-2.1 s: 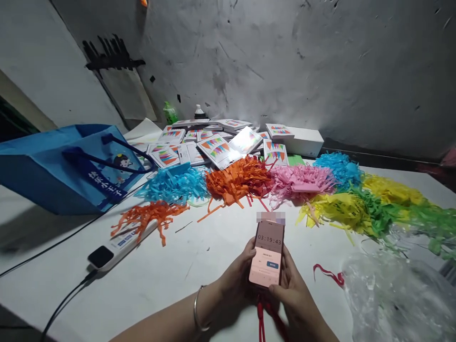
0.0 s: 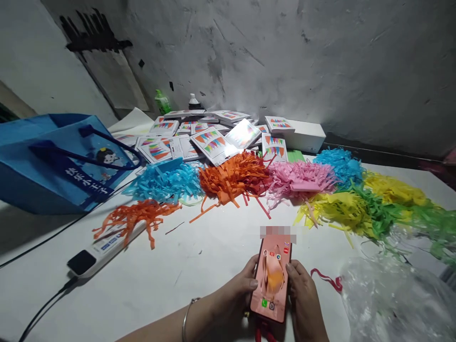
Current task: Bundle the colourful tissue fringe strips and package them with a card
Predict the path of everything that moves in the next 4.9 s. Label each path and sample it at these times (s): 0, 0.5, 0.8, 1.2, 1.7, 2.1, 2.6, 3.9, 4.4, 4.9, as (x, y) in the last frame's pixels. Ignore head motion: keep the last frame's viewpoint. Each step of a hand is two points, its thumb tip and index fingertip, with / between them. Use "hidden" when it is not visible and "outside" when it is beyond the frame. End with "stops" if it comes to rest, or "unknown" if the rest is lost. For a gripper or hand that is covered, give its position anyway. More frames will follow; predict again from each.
left hand: (261, 292)/(272, 257) (262, 303)/(276, 262) (261, 290)/(274, 259) (261, 278)/(273, 255) (260, 276)/(273, 255) (261, 277)/(274, 256) (260, 281)/(274, 257) (260, 275)/(274, 255) (258, 284)/(275, 256) (259, 278)/(273, 255)
right hand: (286, 264)/(282, 271) (291, 260)/(284, 273) (291, 261)/(281, 272) (288, 261)/(276, 260) (287, 260)/(276, 258) (286, 261)/(277, 261) (286, 261)/(277, 262) (285, 262)/(277, 259) (273, 270)/(277, 259) (280, 268)/(278, 256)

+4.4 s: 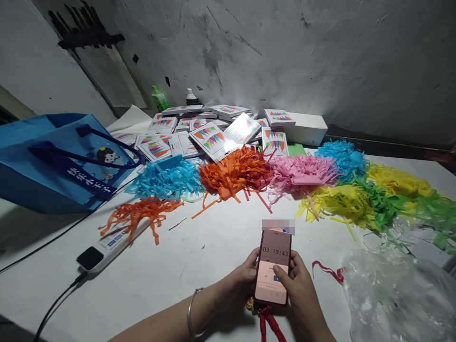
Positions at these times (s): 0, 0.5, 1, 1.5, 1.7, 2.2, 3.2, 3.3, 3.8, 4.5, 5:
smartphone with red lanyard: (274, 268) (272, 267) (272, 265) (267, 257) (268, 258) (267, 257) (273, 268) (275, 270) (269, 259) (268, 259) (277, 272)
left hand: (259, 277)/(276, 249) (260, 271)/(274, 248) (255, 264)/(271, 245) (252, 259)/(268, 240) (253, 261)/(270, 242) (251, 260)/(268, 241) (263, 280)/(274, 250) (262, 285)/(276, 252) (255, 263)/(270, 241) (258, 264)/(269, 241) (262, 292)/(277, 254)
right hand: (274, 263)/(279, 252) (282, 260)/(279, 249) (282, 263)/(278, 247) (269, 294)/(276, 244) (267, 293)/(276, 243) (272, 290)/(276, 243) (282, 260)/(276, 250) (284, 257)/(276, 250) (275, 283)/(273, 244) (271, 292)/(274, 242) (285, 255)/(281, 248)

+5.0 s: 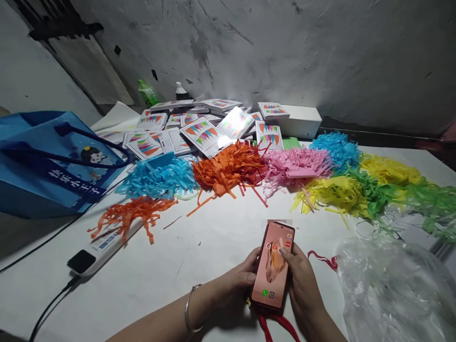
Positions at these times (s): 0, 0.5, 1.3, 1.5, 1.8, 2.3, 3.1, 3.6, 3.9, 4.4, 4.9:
smartphone with red lanyard: (273, 264) (269, 259) (263, 254) (264, 254) (265, 254) (266, 257) (266, 255) (266, 257) (266, 257) (270, 261) (270, 263)
left hand: (258, 284)/(273, 247) (255, 265)/(271, 243) (251, 258)/(265, 236) (255, 258)/(265, 237) (254, 260)/(265, 239) (254, 262)/(267, 241) (253, 260)/(268, 240) (253, 261)/(268, 241) (254, 261)/(268, 241) (254, 270)/(270, 246) (258, 270)/(270, 246)
right hand: (280, 248)/(277, 241) (280, 254)/(275, 236) (274, 282)/(272, 234) (274, 282)/(273, 234) (274, 280)/(273, 236) (274, 275)/(275, 237) (278, 256)/(275, 234) (278, 257)/(274, 236) (277, 256)/(274, 237) (276, 254)/(274, 242) (274, 256)/(274, 243)

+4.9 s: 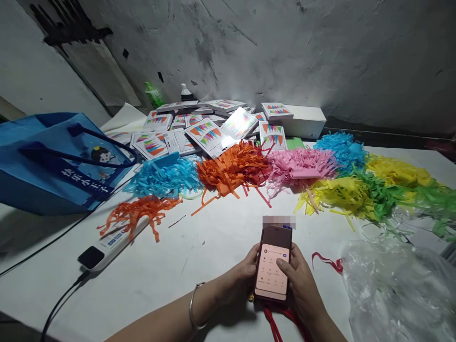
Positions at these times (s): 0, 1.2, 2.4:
right hand: (277, 257)/(277, 243) (284, 250)/(278, 245) (286, 251)/(278, 244)

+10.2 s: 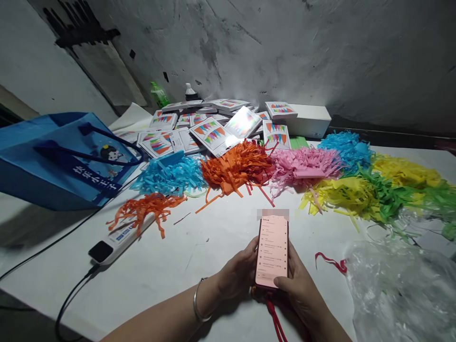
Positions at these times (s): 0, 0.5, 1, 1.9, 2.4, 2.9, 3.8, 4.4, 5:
smartphone with red lanyard: (272, 253) (272, 254) (274, 257) (276, 261) (276, 262) (276, 261) (276, 262) (275, 260) (273, 257)
left hand: (254, 251)/(273, 236) (254, 251)/(273, 236) (256, 256)/(276, 239) (261, 262)/(279, 242) (260, 260)/(279, 242) (261, 262)/(278, 243) (260, 261)/(278, 242) (257, 258)/(277, 241) (252, 251)/(273, 238)
right hand: (273, 281)/(277, 236) (275, 281)/(277, 236) (281, 258)/(276, 239) (290, 247)/(280, 243) (280, 255)/(275, 243) (283, 255)/(276, 245) (283, 253)/(276, 240) (285, 254)/(276, 242) (281, 262)/(274, 241)

